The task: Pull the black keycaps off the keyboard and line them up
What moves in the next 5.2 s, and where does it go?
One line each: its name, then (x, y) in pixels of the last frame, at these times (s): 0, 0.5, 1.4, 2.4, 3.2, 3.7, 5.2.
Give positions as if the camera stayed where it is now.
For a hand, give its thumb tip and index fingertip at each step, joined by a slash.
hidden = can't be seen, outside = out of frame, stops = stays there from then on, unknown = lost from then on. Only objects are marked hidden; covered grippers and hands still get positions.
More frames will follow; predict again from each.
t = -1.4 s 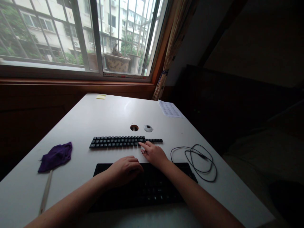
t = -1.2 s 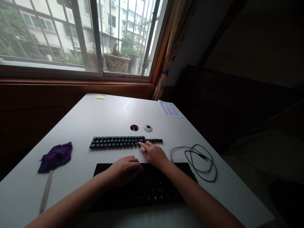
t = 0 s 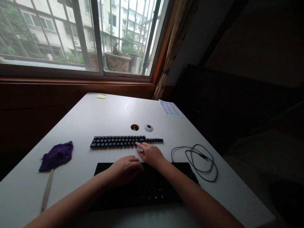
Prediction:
wire keycap puller: (141, 152) (141, 152) (144, 151) (144, 151) (170, 151) (203, 182) (221, 194)
left hand: (139, 170)/(143, 173) (139, 170)/(144, 173) (139, 170)/(143, 172) (139, 170)/(143, 173) (139, 171)/(143, 173) (133, 180)/(140, 179) (102, 203)/(101, 177)

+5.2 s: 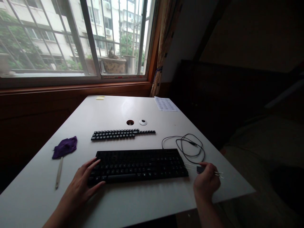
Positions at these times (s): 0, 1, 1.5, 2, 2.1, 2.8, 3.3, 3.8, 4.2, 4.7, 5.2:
wire keycap puller: (201, 170) (191, 165) (189, 162) (191, 163) (190, 163) (161, 152) (160, 150) (162, 152) (151, 150) (141, 146) (138, 149)
black keycap: hidden hidden hidden hidden hidden hidden hidden hidden (140, 156) (130, 151) (128, 153)
left hand: (101, 180)/(100, 161) (101, 181)/(102, 165) (101, 181)/(102, 165) (100, 180)/(102, 165) (100, 180)/(102, 165) (100, 180)/(102, 165) (99, 181)/(102, 165) (99, 181)/(102, 166) (104, 175)/(109, 164) (129, 159)/(130, 151) (129, 158)/(129, 156)
right hand: (209, 166)/(200, 165) (198, 161)/(190, 162) (196, 159)/(190, 162) (198, 160)/(191, 165) (196, 158)/(189, 164) (158, 147)/(157, 156) (157, 145)/(157, 156) (161, 145)/(160, 156) (151, 142)/(154, 155) (145, 137)/(145, 149) (142, 140)/(141, 153)

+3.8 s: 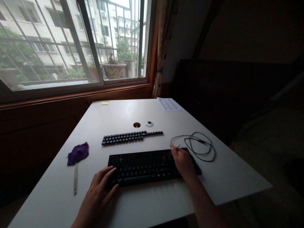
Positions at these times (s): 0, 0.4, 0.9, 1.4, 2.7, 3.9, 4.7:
wire keycap puller: (173, 152) (163, 151) (153, 148) (150, 150) (156, 155) (150, 160) (152, 143)
black keycap: hidden (153, 158) (142, 153) (140, 155) (138, 153) (140, 154) (148, 142)
left hand: (115, 184)/(116, 169) (120, 178)/(123, 167) (142, 162)/(143, 153) (142, 160)/(142, 158) (138, 157)/(140, 151) (139, 156)/(139, 155) (138, 156)/(139, 156)
right hand: (172, 145)/(172, 157) (163, 143)/(167, 156) (156, 139)/(157, 150) (152, 142)/(153, 154) (149, 150)/(146, 147) (143, 157)/(140, 153) (151, 143)/(148, 142)

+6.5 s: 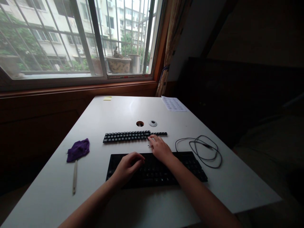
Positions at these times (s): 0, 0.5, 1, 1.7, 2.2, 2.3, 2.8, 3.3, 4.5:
wire keycap puller: (151, 146) (152, 146) (151, 146) (151, 146) (185, 149) (191, 153) (186, 158) (182, 157) (180, 157)
right hand: (153, 145)/(148, 137) (153, 145)/(148, 136) (153, 145)/(148, 137) (153, 145)/(148, 136) (186, 142)/(179, 143) (195, 146)/(188, 147) (188, 152)/(186, 156) (177, 154)/(177, 158) (182, 150)/(179, 156)

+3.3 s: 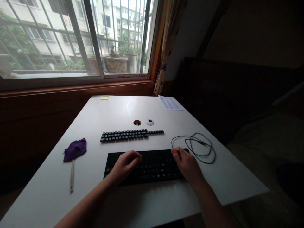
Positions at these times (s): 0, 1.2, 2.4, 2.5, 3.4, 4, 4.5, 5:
wire keycap puller: (177, 154) (176, 153) (177, 154) (177, 154) (149, 156) (151, 155) (158, 153) (155, 158)
black keycap: hidden hidden hidden hidden (142, 163) (141, 160) (139, 157) (142, 156)
left hand: (140, 159)/(141, 159) (140, 159)/(142, 159) (140, 159)/(142, 160) (140, 159)/(142, 160) (143, 167)/(144, 161) (141, 164)/(142, 161) (140, 160)/(138, 156) (141, 160)/(139, 158)
right hand: (173, 151)/(173, 155) (177, 146)/(175, 153) (176, 149)/(174, 155) (175, 149)/(173, 155) (151, 148)/(149, 156) (152, 148)/(149, 155) (154, 150)/(150, 152) (146, 160)/(143, 155)

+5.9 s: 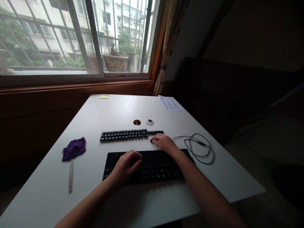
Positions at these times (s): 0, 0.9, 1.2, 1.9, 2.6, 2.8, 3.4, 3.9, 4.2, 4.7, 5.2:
black keycap: (152, 141) (150, 138) (150, 136) stops
right hand: (154, 141)/(152, 140) (155, 143)/(151, 138) (154, 141)/(150, 136) stops

